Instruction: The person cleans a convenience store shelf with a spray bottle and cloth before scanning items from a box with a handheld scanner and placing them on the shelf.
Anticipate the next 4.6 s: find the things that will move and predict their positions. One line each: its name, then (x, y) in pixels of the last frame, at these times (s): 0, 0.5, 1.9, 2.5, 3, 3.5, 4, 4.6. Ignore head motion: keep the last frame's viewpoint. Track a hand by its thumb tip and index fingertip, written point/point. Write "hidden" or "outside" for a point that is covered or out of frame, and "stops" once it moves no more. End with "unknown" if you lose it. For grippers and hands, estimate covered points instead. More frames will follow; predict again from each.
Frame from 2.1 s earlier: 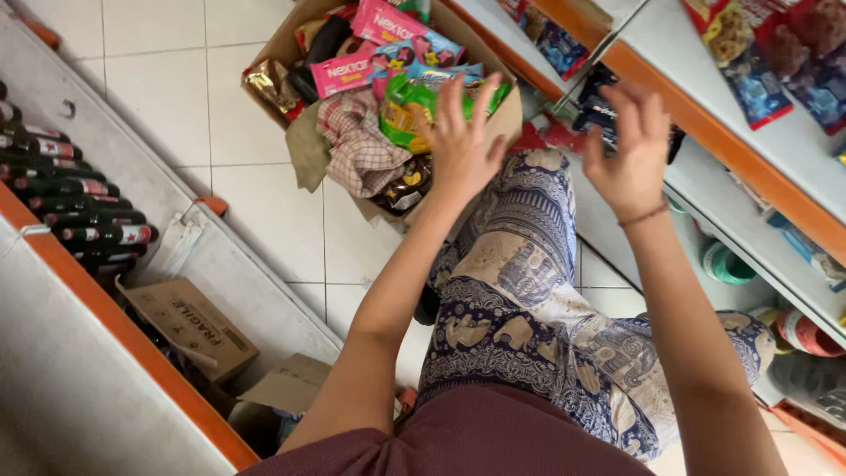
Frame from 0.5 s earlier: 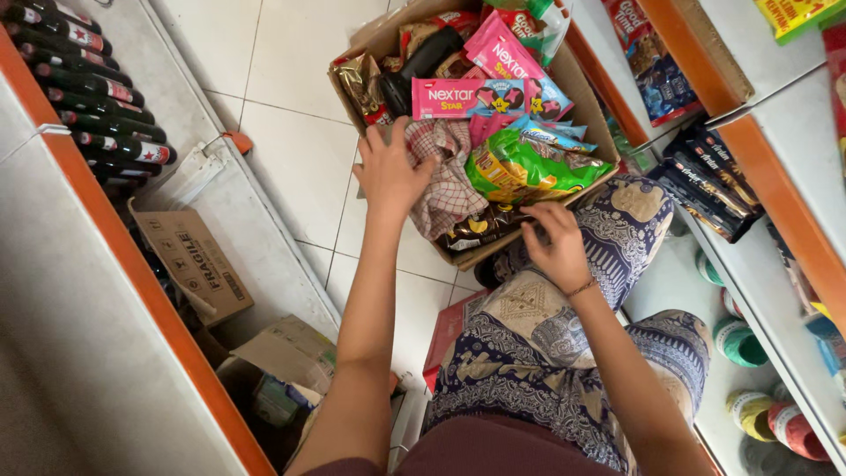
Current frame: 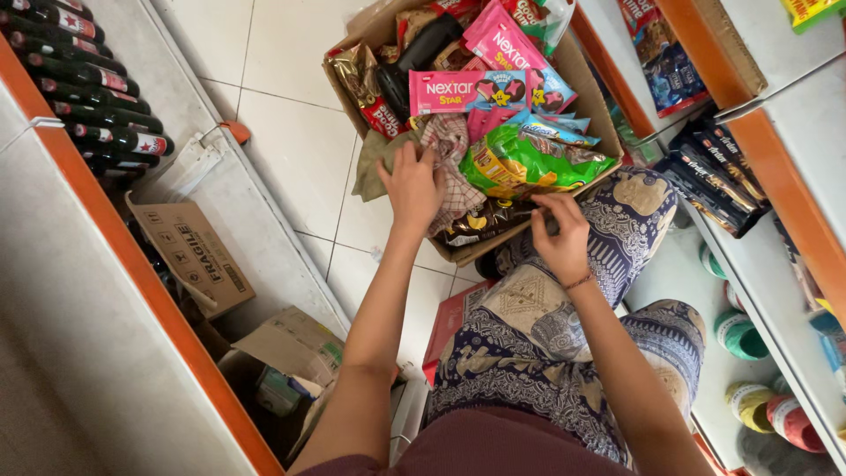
green round spray bottle: (542, 8) (542, 8) (607, 153) outside outside outside outside outside
left hand: (441, 173)/(433, 158) (462, 149)/(470, 141) (576, 200)/(558, 170) outside outside outside outside outside
right hand: (536, 211)/(536, 197) (457, 203)/(467, 159) (508, 234)/(600, 191) (656, 368)/(753, 310) (768, 334)/outside (818, 385)/outside outside outside

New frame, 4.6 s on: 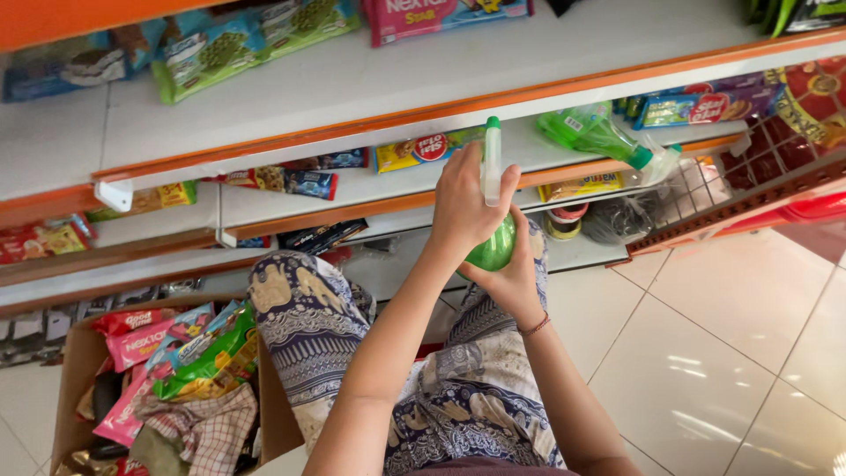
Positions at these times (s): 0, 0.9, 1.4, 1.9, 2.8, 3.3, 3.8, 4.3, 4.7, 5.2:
green round spray bottle: (492, 230) (608, 218) (647, 216) (574, 211) (334, 323) (155, 389) (141, 366) stops
olive green cloth: (159, 454) (159, 454) (159, 454) (159, 454) (159, 454) (159, 454) (159, 454) (177, 446) outside (229, 381)
left hand: (514, 167)/(491, 156) (660, 163)/(643, 147) (715, 160)/(688, 145) (612, 151)/(597, 129) (289, 324)/(279, 310) (157, 453)/(162, 448) (215, 415)/(203, 407) (192, 449)/(189, 457) outside (192, 423)/(152, 406)
right hand: (460, 263)/(506, 203) (565, 246)/(619, 195) (594, 237)/(657, 195) (533, 243)/(585, 183) (350, 349)/(342, 296) (250, 420)/(219, 404) (210, 419)/(160, 413) (212, 434)/(175, 425) (203, 442)/(194, 427) (289, 354)/(281, 347)

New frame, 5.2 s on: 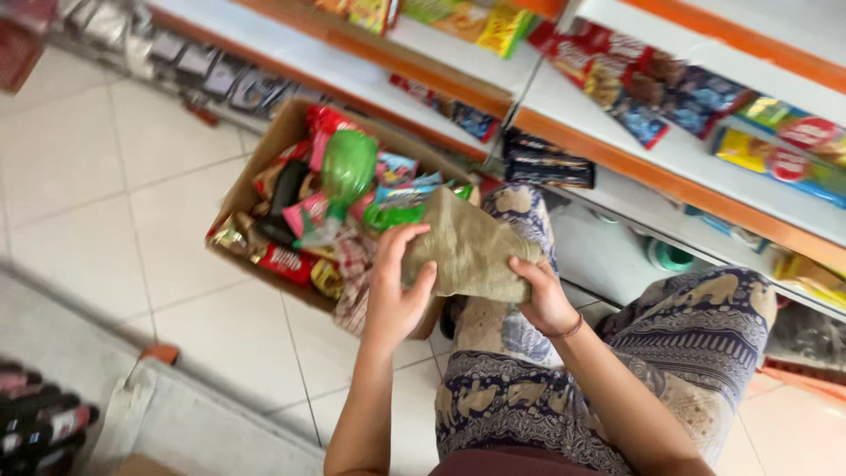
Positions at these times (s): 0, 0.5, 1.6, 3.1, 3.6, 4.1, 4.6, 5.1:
olive green cloth: (468, 249) (627, 246) outside outside (831, 60) outside outside outside
left hand: (434, 265)/(420, 225) (582, 220)/(598, 213) (752, 60)/(776, 3) (676, 57)/(681, 7) (739, 117)/(811, 74) outside outside outside
right hand: (513, 261)/(497, 247) (753, 259)/(758, 226) outside outside outside outside outside outside

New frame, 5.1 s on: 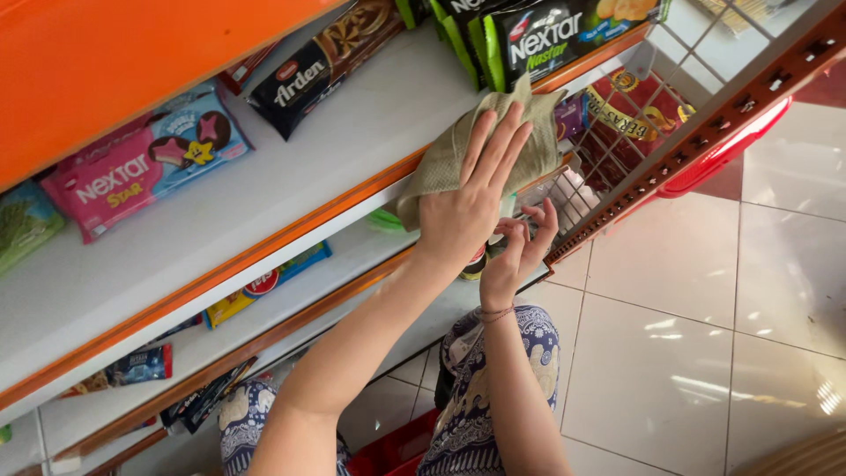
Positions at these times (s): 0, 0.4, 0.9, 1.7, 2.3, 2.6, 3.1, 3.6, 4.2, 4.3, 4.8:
olive green cloth: (482, 152) (485, 165) (529, 137) (513, 157) (314, 230) (228, 278) (202, 299) (127, 344) (69, 396) (68, 402) outside
left hand: (470, 181)/(516, 126) (478, 180)/(530, 123) (537, 164)/(576, 97) (501, 198)/(529, 132) (341, 255)/(332, 211) (270, 305)/(234, 268) (211, 323)/(181, 299) (145, 373)/(82, 355) (68, 418)/(6, 422) (40, 439)/outside outside
right hand: (517, 228)/(544, 201) (528, 226)/(553, 202) (523, 217)/(547, 196) (530, 215)/(549, 194) (500, 219)/(524, 196) (390, 262)/(398, 239) (211, 321)/(180, 289) (167, 345)/(121, 322) (171, 347)/(132, 338) (184, 347)/(140, 341) outside

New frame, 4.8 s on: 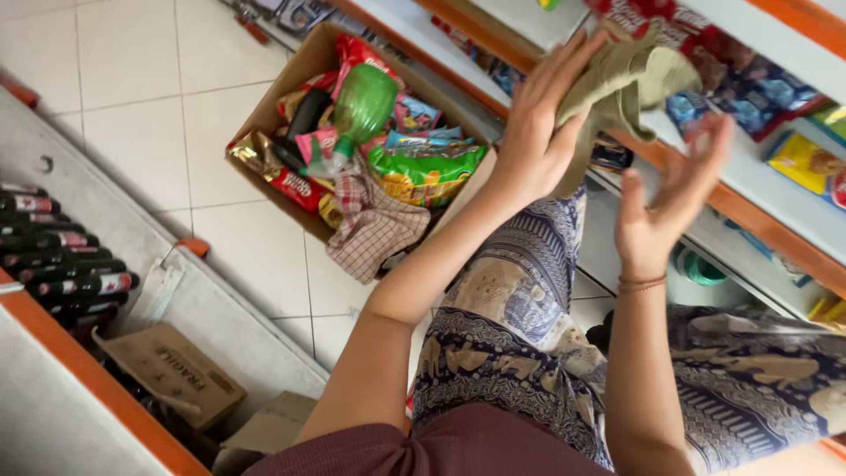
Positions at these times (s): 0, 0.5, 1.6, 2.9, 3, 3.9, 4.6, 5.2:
olive green cloth: (619, 93) (413, 166) (373, 163) stops
red and white checkered cloth: (371, 225) (371, 225) (457, 191) (617, 317) (615, 318) (641, 313) (799, 4) (738, 3)
left hand: (583, 109)/(583, 54) (382, 179)/(356, 149) (439, 255)/(413, 201) (651, 265)/(652, 285) (634, 255)/(648, 291) (662, 281)/(689, 257) (812, 82)/outside (785, 66)/outside
right hand: (627, 174)/(713, 143) (428, 160)/(424, 152) (465, 240)/(457, 208) (683, 336)/(662, 315) (684, 336)/(662, 314) (708, 320)/(667, 284) outside outside

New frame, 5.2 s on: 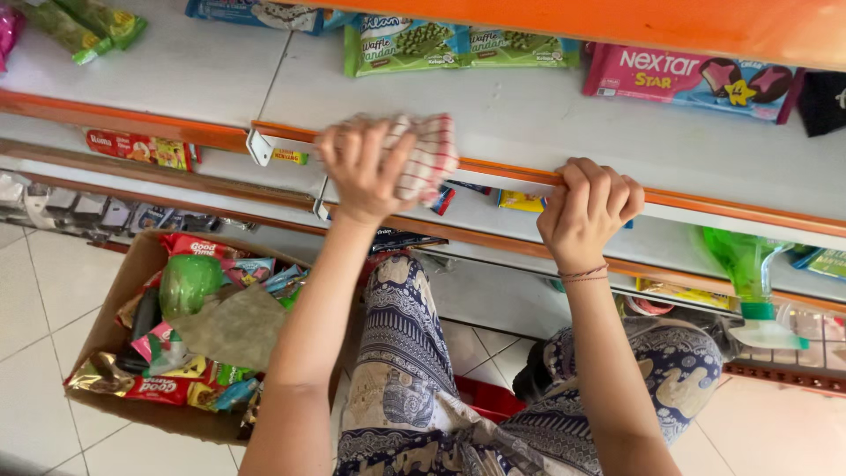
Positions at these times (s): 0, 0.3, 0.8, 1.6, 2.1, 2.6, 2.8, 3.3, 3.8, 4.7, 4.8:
red and white checkered cloth: (400, 156) (436, 156) (339, 146) (454, 156) (507, 168) (624, 189) (658, 190) (750, 206) outside outside outside
left hand: (434, 191)/(409, 128) (473, 183)/(437, 129) (373, 175)/(343, 122) (469, 195)/(476, 123) (511, 205)/(543, 140) (631, 207)/(671, 160) (662, 203)/(706, 164) (757, 212)/(801, 175) outside outside outside
right hand: (563, 181)/(564, 167) (534, 177)/(535, 163) (533, 182)/(523, 168) (520, 169)/(527, 162) (658, 187)/(665, 164) (685, 199)/(697, 175) (764, 224)/(806, 196) (820, 249)/outside outside outside outside

